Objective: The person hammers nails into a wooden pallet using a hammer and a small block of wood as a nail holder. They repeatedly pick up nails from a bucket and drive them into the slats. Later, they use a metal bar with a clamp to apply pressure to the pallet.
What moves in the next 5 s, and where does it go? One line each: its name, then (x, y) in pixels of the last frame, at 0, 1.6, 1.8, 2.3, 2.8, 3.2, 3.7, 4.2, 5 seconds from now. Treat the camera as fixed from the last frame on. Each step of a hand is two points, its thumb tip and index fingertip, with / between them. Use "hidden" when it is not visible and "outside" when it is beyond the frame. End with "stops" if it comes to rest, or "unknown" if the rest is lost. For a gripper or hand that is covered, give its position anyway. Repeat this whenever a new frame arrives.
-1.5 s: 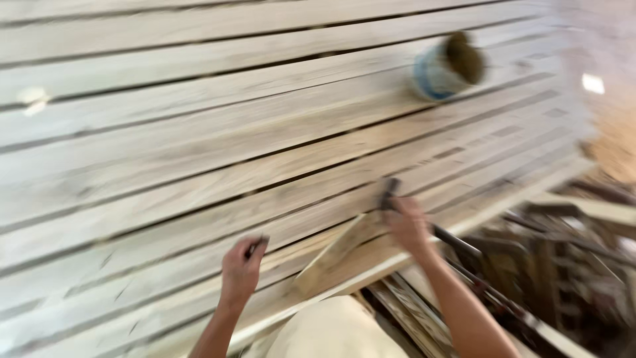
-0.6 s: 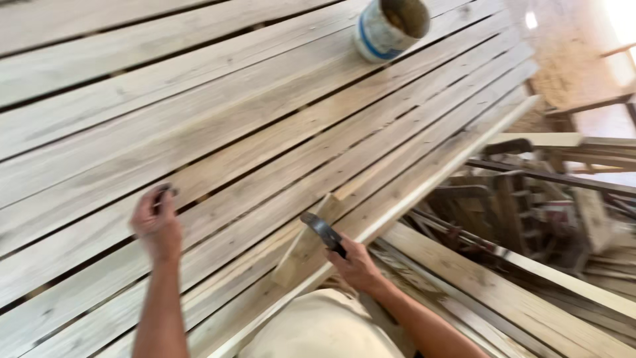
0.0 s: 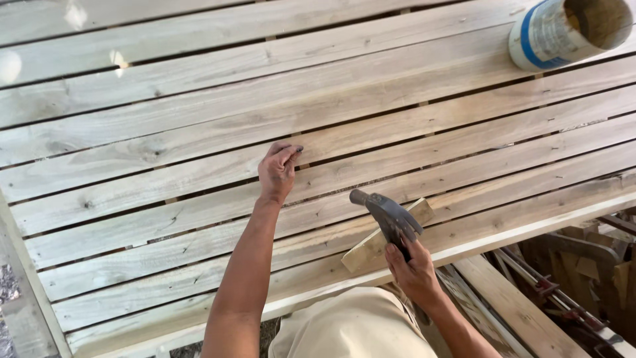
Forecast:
claw hammer: (396, 231) (342, 188) (392, 226) (377, 268) (373, 285) (283, 276) (209, 261) (153, 243) (73, 235)
bunch of nails: (292, 153) hidden hidden (244, 250) (215, 277) (151, 212) (150, 178) stops
left hand: (297, 151)/(299, 148) (290, 155)/(298, 152) (301, 159)/(298, 153) (242, 253)/(242, 245) (215, 277)/(218, 270) (159, 212)/(161, 207) (151, 180)/(155, 174) stops
right hand: (388, 246)/(384, 234) (338, 204)/(344, 200) (358, 236)/(368, 228) (366, 268)/(370, 254) (372, 284)/(377, 271) (303, 279)/(312, 268) (240, 272)/(253, 267) (203, 254)/(212, 237) (155, 241)/(159, 226)

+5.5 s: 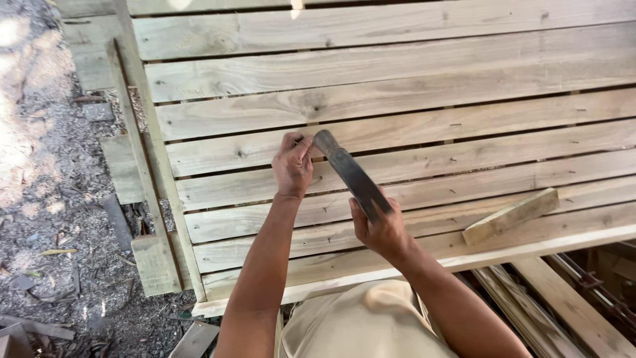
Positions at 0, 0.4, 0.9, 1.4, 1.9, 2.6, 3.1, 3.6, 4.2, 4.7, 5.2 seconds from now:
claw hammer: (360, 185) (366, 199) (546, 232) (609, 182) (609, 223) stops
small tapered wooden block: (511, 217) (511, 217) (511, 217) (511, 217) (525, 214) (455, 125) (446, 114) (435, 115) (426, 106) (428, 99) (421, 108)
bunch of nails: (303, 142) (302, 147) (273, 198) hidden hidden hidden hidden hidden hidden hidden hidden
left hand: (307, 145)/(312, 138) (302, 143)/(304, 135) (279, 199)/(280, 192) (421, 245)/(423, 239) (418, 241)/(419, 237) (376, 216)/(381, 211) (421, 129)/(410, 105) (410, 125)/(402, 114) (414, 119)/(401, 110) (411, 113)/(397, 106) (409, 119)/(397, 106)
right hand: (351, 196)/(357, 184) (367, 211)/(374, 199) (532, 243)/(546, 237) (569, 197)/(585, 187) (526, 220)/(520, 192) (481, 125)/(458, 111) (466, 120)/(432, 101) (450, 122)/(422, 103) (453, 113)/(415, 94) (440, 105)/(409, 96) (445, 110)/(408, 94)

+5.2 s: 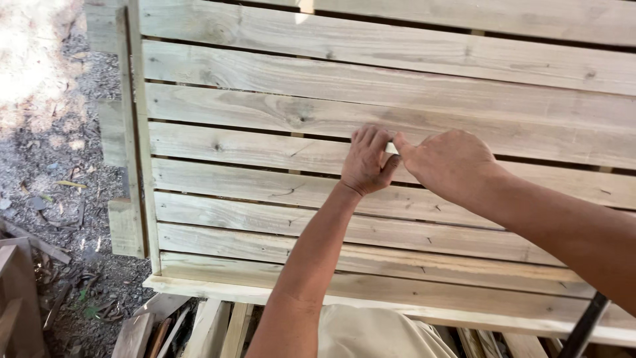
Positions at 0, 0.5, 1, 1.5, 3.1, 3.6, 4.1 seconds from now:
small tapered wooden block: (409, 151) (419, 151) (412, 152) (416, 156) outside outside hidden
left hand: (400, 155)/(391, 138) (399, 158)/(395, 140) (385, 163)/(379, 134) (361, 196)/(360, 170) unknown
right hand: (432, 162)/(400, 132) (426, 165)/(422, 153) (426, 173)/(424, 159) (419, 163)/(422, 156) outside outside outside

